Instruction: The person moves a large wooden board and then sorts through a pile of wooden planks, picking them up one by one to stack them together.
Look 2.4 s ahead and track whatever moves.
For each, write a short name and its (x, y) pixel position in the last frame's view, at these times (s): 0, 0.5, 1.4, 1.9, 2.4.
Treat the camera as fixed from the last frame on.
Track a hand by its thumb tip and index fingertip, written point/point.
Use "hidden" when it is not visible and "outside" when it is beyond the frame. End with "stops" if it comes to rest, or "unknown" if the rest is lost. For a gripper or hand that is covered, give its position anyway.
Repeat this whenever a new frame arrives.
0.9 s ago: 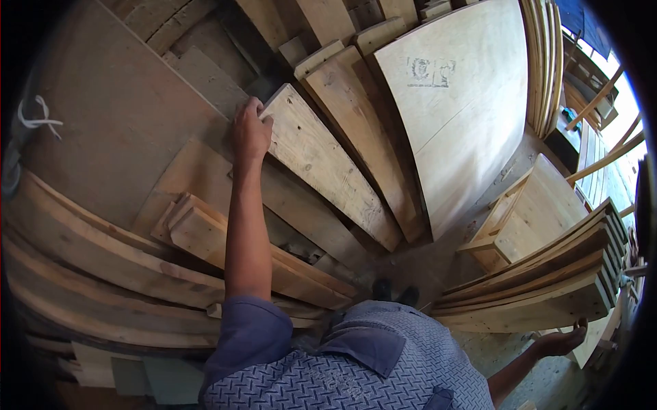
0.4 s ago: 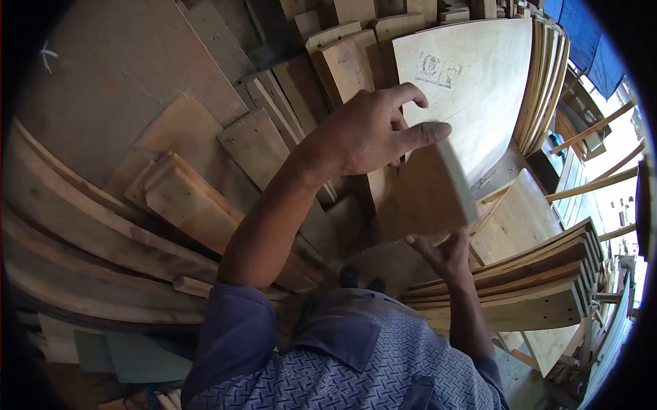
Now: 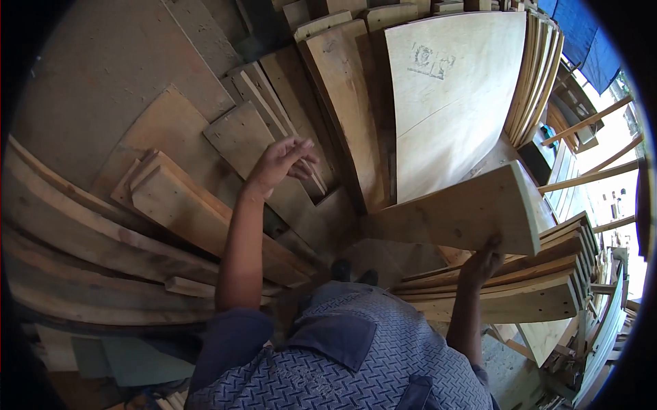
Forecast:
light wooden plank: (467, 214) (517, 267) (518, 325) (524, 317) (547, 314)
left hand: (307, 143)/(312, 148) (303, 246)/(300, 252) (312, 238)/(306, 240) (395, 212)/(390, 215) (541, 273)/(546, 256)
right hand: (494, 236)/(489, 228) (556, 293)/(577, 291) (547, 349)/(546, 342) (543, 328)/(544, 321) (557, 326)/(564, 335)

